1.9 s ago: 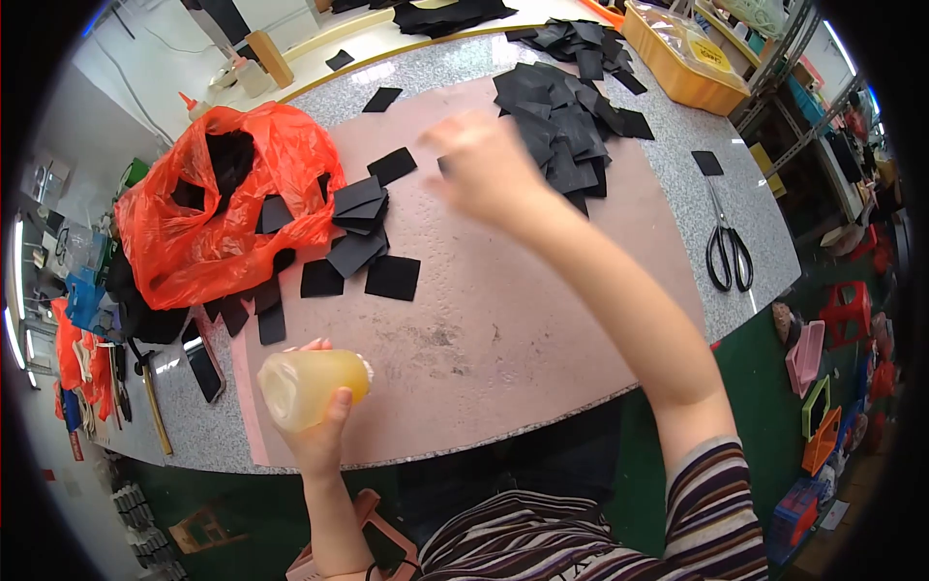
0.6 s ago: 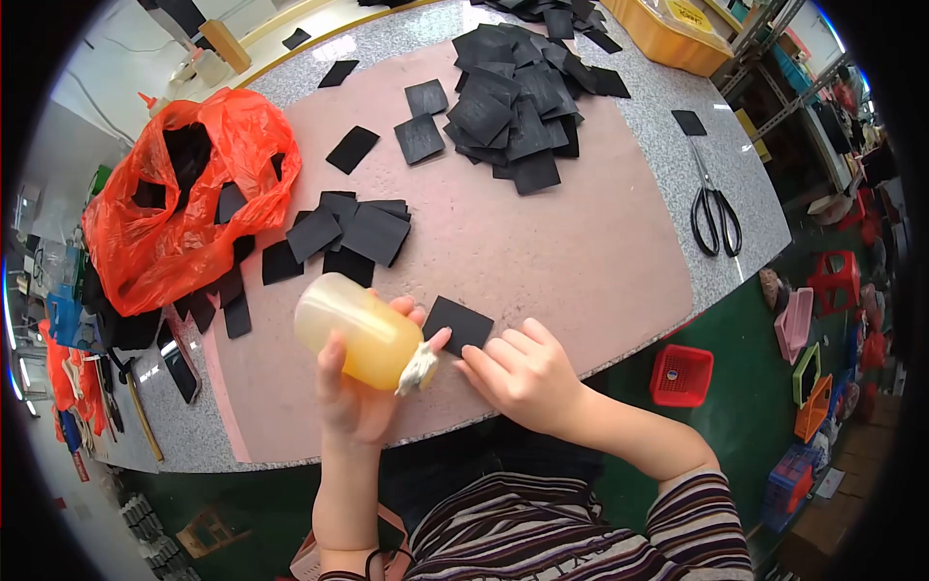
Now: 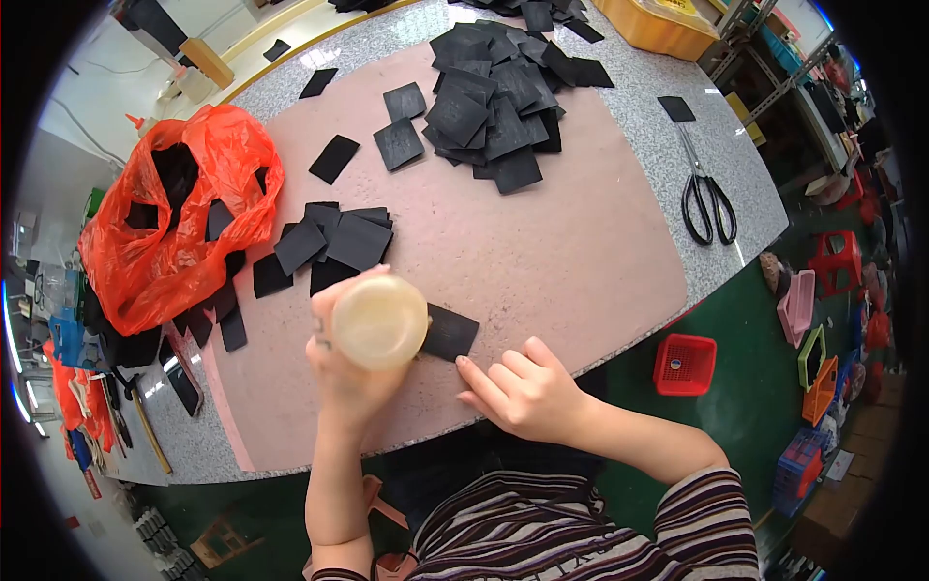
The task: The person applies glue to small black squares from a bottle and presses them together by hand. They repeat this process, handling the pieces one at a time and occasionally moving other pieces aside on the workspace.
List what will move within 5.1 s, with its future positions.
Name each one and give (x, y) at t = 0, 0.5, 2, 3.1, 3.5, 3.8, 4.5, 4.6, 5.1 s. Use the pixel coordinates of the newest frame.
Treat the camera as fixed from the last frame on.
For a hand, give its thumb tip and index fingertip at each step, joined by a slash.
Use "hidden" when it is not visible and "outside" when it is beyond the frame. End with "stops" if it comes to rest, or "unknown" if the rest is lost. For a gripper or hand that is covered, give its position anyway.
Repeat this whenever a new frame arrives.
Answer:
glue bottle: (379, 322) (300, 367) (465, 329) (298, 372) (353, 279) (306, 307) (249, 349) stops
stack of black squares: (360, 240) (360, 240) (360, 240) (360, 242) (378, 215) (441, 271) (362, 370) (351, 369) (362, 401)
black square: (449, 334) (441, 335) (439, 148) stops
black square: hidden hidden hidden hidden hidden (480, 224) (530, 209) (466, 277) (432, 294)
left hand: (439, 336)/(388, 294) (346, 362)/(275, 325) (472, 336)/(454, 287) (328, 380)/(275, 328) (346, 283)/(351, 238) (296, 300)/(297, 260) (377, 377)/(349, 363) (368, 380)/(341, 377) (401, 423)/(375, 398)
right hand: (473, 393)/(472, 364) (462, 332)/(465, 307) (485, 394)/(483, 362) (386, 245)/(363, 217) (402, 154)/(392, 142) (474, 207)/(465, 194) (528, 188)/(515, 186) (473, 238)/(459, 232) (407, 433)/(355, 370)

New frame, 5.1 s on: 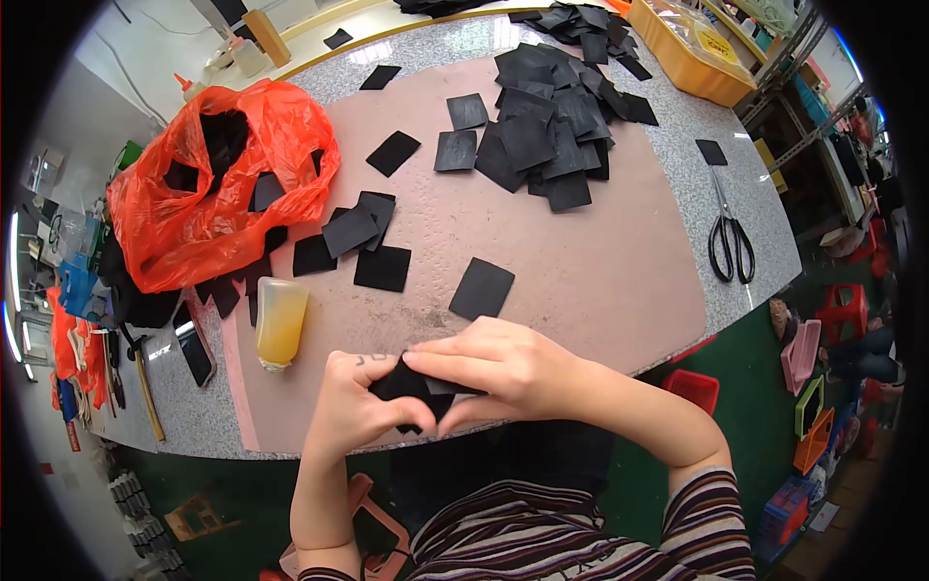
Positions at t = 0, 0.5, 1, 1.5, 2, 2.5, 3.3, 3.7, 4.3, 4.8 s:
stack of black squares: (414, 386) (425, 433) (398, 358) (449, 393) (440, 348) (470, 348) (475, 362) (474, 374) hidden hidden
black square: hidden (536, 356) (464, 254) stops
black square: hidden hidden hidden hidden hidden hidden hidden hidden (496, 393) (514, 429)
left hand: (445, 413)/(417, 388) (412, 447)/(373, 442) (398, 356)/(383, 372) (473, 389)/(444, 388) (436, 334)/(428, 341) (467, 332)/(436, 354) (461, 365)/(457, 360) (473, 397)/(472, 390) (454, 345)/(455, 321) (477, 394)/(494, 384)
right hand: (448, 424)/(413, 355) (548, 340)/(532, 318) (448, 289)/(456, 221) (477, 388)/(453, 356) (563, 289)/(545, 284) (514, 331)/(522, 315) (531, 352)/(525, 349) (503, 360)/(486, 362) (507, 380)/(506, 373) (506, 401)/(492, 413)

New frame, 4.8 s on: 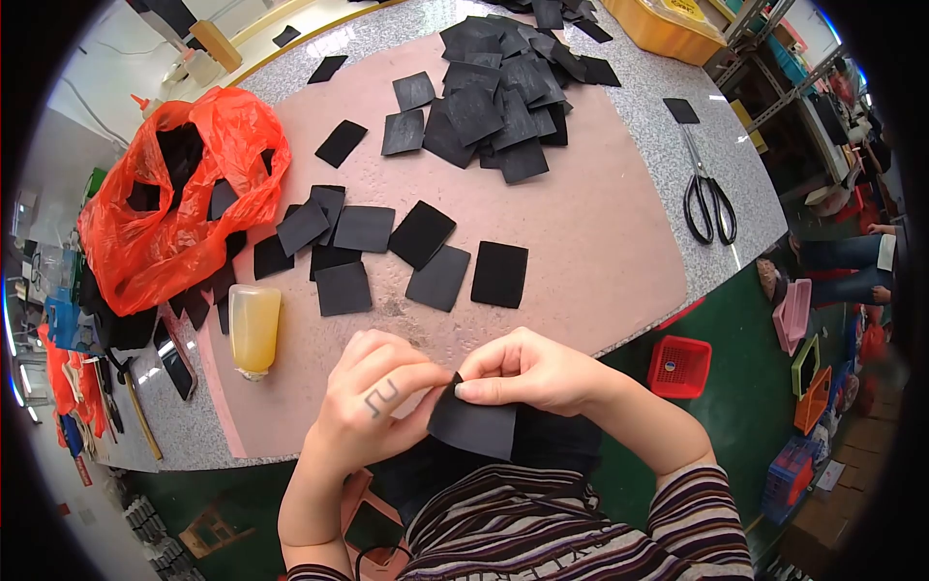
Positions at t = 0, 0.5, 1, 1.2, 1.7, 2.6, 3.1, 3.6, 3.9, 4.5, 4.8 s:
glue bottle: (254, 330) (254, 330) (256, 323) (270, 327) (390, 350) (293, 383) (309, 371) (365, 351) (460, 384) (326, 373) (332, 365)
black square: (363, 228) (363, 228) (363, 228) (363, 228) (363, 228) (363, 228) (357, 208) (378, 282) (397, 341) stops
black square: (421, 235) (421, 235) (421, 235) (421, 235) (421, 235) (421, 235) (399, 201) (444, 351) (426, 333) (438, 351) (447, 130)
black square: (473, 420) (495, 383) (455, 357) (453, 354) (458, 354) (421, 316) (497, 115) (497, 115) (497, 115) (497, 115) hidden
left hand: (433, 384)/(445, 373) (438, 437)/(438, 434) (263, 311)/(235, 292) (277, 336)/(258, 297) (450, 373)/(390, 316) (326, 403)/(237, 355) (323, 404)/(253, 335) (335, 358)/(356, 310) (476, 392)/(416, 330) (299, 379)/(301, 329) (298, 375)/(311, 328)
right hand: (462, 390)/(451, 402) (490, 355)/(485, 359) (486, 416)/(487, 379) (484, 425)/(483, 385) (490, 408)/(485, 385) (464, 305)/(460, 276) (445, 224)/(430, 205) (479, 399)/(467, 369) (482, 410)/(471, 380) (473, 362)/(473, 341) (483, 157)/(485, 132)

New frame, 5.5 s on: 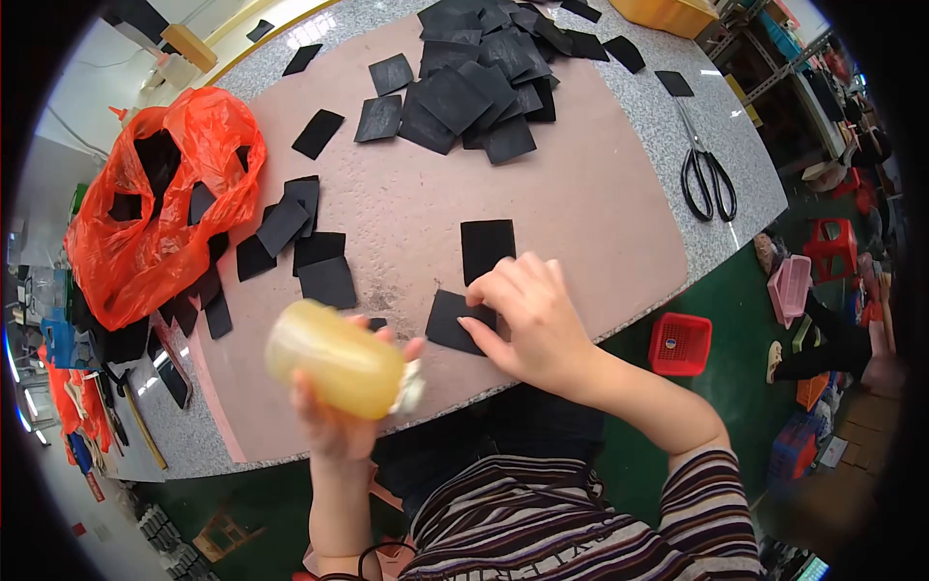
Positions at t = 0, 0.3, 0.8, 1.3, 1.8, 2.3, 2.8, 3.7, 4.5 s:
glue bottle: (341, 362) (405, 321) (479, 365) (297, 368) (317, 355) (392, 300) (432, 328) (229, 398) (235, 369)
black square: (459, 322) (474, 317) (468, 308) (419, 137) (460, 77) (460, 77) (460, 77) hidden hidden
black square: (376, 324) (376, 324) (376, 324) (376, 324) (376, 324) hidden hidden (340, 349) (342, 349)
black square: (488, 247) (488, 247) (488, 247) (488, 247) (486, 268) (466, 299) (472, 297) (430, 104) (430, 104)
left hand: (285, 378)/(332, 312) (413, 339)/(376, 279) (480, 367)/(437, 304) (327, 380)/(240, 336) (331, 382)/(249, 309) (355, 299)/(375, 256) (462, 339)/(430, 272) (240, 412)/(183, 374) (268, 366)/(205, 345)
right hand: (477, 324)/(485, 307) (501, 382)/(500, 353) (505, 376)/(501, 351) (472, 164)/(470, 157) (478, 262)/(474, 239) (492, 383)/(479, 344) (490, 371)/(476, 345) (405, 365)/(395, 339) (391, 350)/(386, 332)

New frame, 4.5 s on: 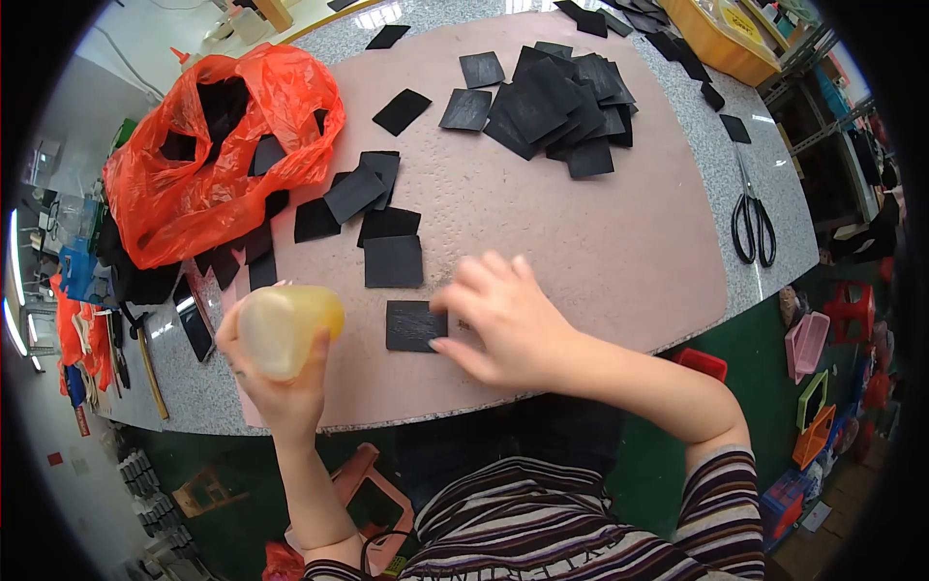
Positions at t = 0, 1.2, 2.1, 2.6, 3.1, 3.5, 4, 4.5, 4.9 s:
glue bottle: (289, 328) (384, 311) (258, 337) (271, 328) (394, 284) (409, 310) (298, 308) (281, 324) (292, 317)
black square: (417, 325) (533, 104) hidden hidden hidden hidden hidden hidden hidden
black square: (393, 261) (435, 321) (478, 97) (496, 113) stops
black square: (389, 224) (389, 224) (389, 224) (429, 274) (464, 308) (465, 297) (435, 306) (478, 83) (478, 83)
left hand: (326, 331)/(260, 299) (409, 325)/(361, 269) (282, 336)/(215, 313) (259, 339)/(242, 288) (413, 304)/(387, 249) (443, 331)/(409, 262) (340, 316)/(254, 270) (296, 335)/(235, 291) (304, 332)/(245, 280)
right hand: (455, 336)/(454, 317) (473, 370)/(458, 338) (463, 131)/(461, 85) (453, 303)/(445, 286) (471, 384)/(462, 336) (477, 371)/(470, 341) (439, 281)/(425, 262) (389, 195)/(381, 188) (380, 201)/(373, 191)

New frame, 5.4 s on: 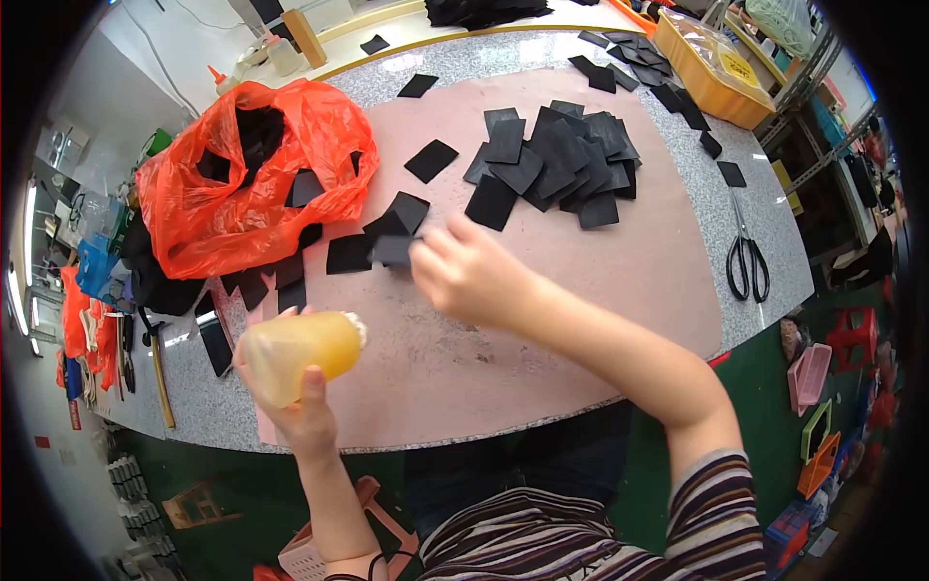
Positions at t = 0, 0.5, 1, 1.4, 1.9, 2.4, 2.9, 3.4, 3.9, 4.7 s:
glue bottle: (302, 353) (433, 309) (321, 316) (291, 342) (287, 348) (420, 331) (461, 370) (305, 353) (366, 294) (424, 303)
black square: (393, 251) (469, 331) (445, 327) (483, 227) (521, 126) stops
black square: (385, 229) (385, 229) (385, 229) (385, 229) (424, 332) (482, 348) (473, 335) (472, 201) (505, 153) (505, 153)
black square: (409, 209) (409, 209) (409, 209) (409, 209) (409, 209) (409, 209) (409, 209) (409, 209) (382, 217) (493, 320)
left hand: (313, 366)/(255, 322) (449, 327)/(413, 279) (358, 319)/(291, 283) (313, 342)/(252, 315) (286, 354)/(252, 318) (412, 332)/(410, 302) (462, 373)/(429, 321) (338, 356)/(269, 324) (346, 287)/(346, 251) (399, 292)/(420, 270)
right hand: (441, 285)/(446, 279) (487, 385)/(474, 354) (472, 324)/(472, 308) (468, 154)/(465, 127) (452, 329)/(431, 321) (503, 406)/(495, 378) (505, 406)/(494, 379) (497, 212)/(497, 192) (399, 216)/(403, 209) (496, 388)/(500, 355)

